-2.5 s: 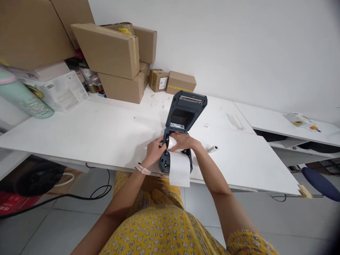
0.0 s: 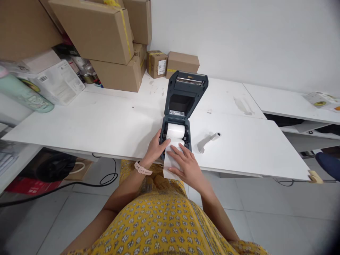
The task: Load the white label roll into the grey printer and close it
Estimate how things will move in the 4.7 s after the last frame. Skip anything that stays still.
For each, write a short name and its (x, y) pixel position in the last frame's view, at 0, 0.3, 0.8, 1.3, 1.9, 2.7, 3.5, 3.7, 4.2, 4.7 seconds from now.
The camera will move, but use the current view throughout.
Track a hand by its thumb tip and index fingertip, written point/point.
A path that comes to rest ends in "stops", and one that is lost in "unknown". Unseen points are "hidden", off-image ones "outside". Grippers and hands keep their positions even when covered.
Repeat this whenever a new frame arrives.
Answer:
grey label printer: (178, 118) (177, 119) (178, 136) (177, 137) (178, 137) (177, 139) (177, 137) (178, 137) (180, 135) (179, 119)
left hand: (169, 138)/(164, 128) (170, 148)/(162, 133) (158, 141)/(154, 133) (170, 145)/(166, 133) (168, 146)/(161, 135) (176, 173)/(174, 178) (154, 147)/(158, 144) (158, 145)/(160, 135) (157, 139)/(162, 127) (165, 135)/(162, 129)
right hand: (169, 168)/(167, 154) (223, 85)/(212, 76) (197, 140)/(187, 140) (186, 148)/(191, 136) (187, 148)/(191, 139) (192, 154)/(182, 142) (178, 153)/(178, 146) (199, 152)/(195, 139) (201, 148)/(198, 131) (204, 71)/(202, 68)

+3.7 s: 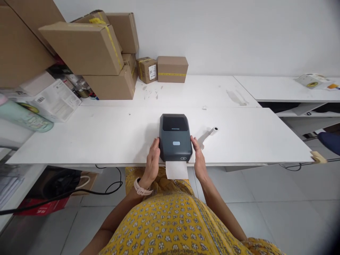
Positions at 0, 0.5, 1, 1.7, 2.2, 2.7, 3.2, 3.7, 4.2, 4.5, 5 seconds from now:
grey label printer: (175, 137) (177, 135) (174, 120) (174, 120) (174, 122) (174, 122) (174, 124) (175, 123) stops
large white label roll: (173, 132) (173, 132) (173, 132) (171, 132) (199, 124) (198, 123) (196, 127) stops
small white paper roll: (213, 131) (213, 131) (213, 131) (213, 131) (213, 131) (213, 131) (213, 131) (244, 117) (180, 139) (173, 139) (172, 139)
left hand: (157, 148)/(158, 138) (155, 142)/(158, 130) (163, 137)/(160, 132) (161, 137)/(161, 131) (161, 137)/(160, 131) (161, 137)/(161, 131) (161, 137)/(161, 131) (161, 137)/(161, 131) (162, 137)/(161, 131) (163, 135)/(161, 128) (165, 134)/(162, 128)
right hand: (197, 149)/(192, 137) (198, 145)/(193, 129) (189, 73)/(188, 70) (172, 139)/(166, 126) (200, 138)/(190, 115) (199, 129)/(195, 117) (223, 128)/(221, 120) (242, 118)/(239, 114) (180, 144)/(173, 135) (169, 142)/(167, 137) (174, 139)/(168, 137)

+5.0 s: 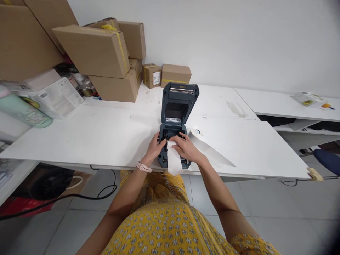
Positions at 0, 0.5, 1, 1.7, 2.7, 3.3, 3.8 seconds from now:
grey label printer: (175, 126) (176, 125) (176, 125) (175, 125) (175, 142) stops
left hand: (165, 139)/(162, 132) (172, 146)/(172, 136) (173, 154)/(173, 139) (175, 154)/(175, 140) (171, 153)/(163, 142) (182, 171)/(184, 174) (169, 175)/(170, 179)
right hand: (174, 145)/(168, 142) (176, 145)/(168, 143) (177, 145)/(169, 141) (204, 82)/(191, 81) (183, 154)/(190, 140) (185, 154)/(189, 142) (177, 158)/(174, 151)

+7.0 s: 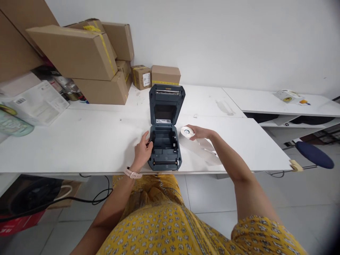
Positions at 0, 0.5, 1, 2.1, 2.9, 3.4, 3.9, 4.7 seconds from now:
grey label printer: (165, 128) (165, 129) (164, 127) (165, 126) (164, 126) (164, 128) (165, 143) (165, 146)
large white label roll: (187, 134) (175, 137) (162, 141) stops
left hand: (151, 142)/(148, 131) (150, 142)/(148, 132) (150, 142)/(148, 132) (150, 142)/(150, 133) (159, 152)/(150, 139) (161, 164)/(148, 147) (162, 170)/(146, 149) (157, 157)/(152, 148)

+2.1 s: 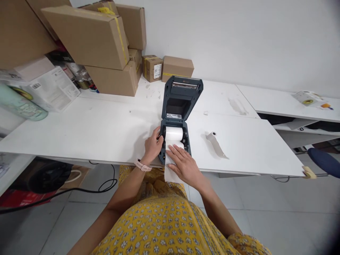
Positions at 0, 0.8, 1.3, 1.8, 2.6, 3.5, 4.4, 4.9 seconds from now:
grey label printer: (177, 120) (176, 121) (178, 123) (178, 139) (177, 141) (176, 140) (177, 140) (180, 135)
left hand: (161, 136)/(160, 127) (171, 147)/(160, 133) (172, 158)/(158, 141) (173, 164)/(156, 143) (168, 151)/(162, 142) (181, 177)/(180, 172) (161, 152)/(159, 140) (158, 137)/(163, 128)
right hand: (168, 166)/(164, 151) (179, 159)/(173, 150) (211, 80)/(197, 79) (189, 154)/(189, 143) (186, 154)/(191, 141) (188, 154)/(191, 142) (199, 152)/(195, 139) (203, 141)/(196, 122)

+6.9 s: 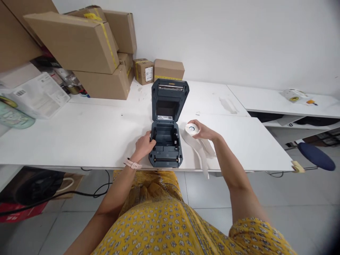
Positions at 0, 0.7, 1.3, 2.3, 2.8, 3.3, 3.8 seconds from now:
small white paper roll: hidden (209, 131) (164, 141) stops
left hand: (152, 140)/(152, 132) (152, 140)/(152, 132) (155, 139)/(152, 129) (156, 139)/(154, 128) stops
right hand: (192, 138)/(187, 125) (208, 133)/(204, 130) (160, 144)/(158, 137) (160, 173)/(159, 159) (164, 168)/(159, 163) (167, 168)/(161, 166) (166, 168)/(162, 167)

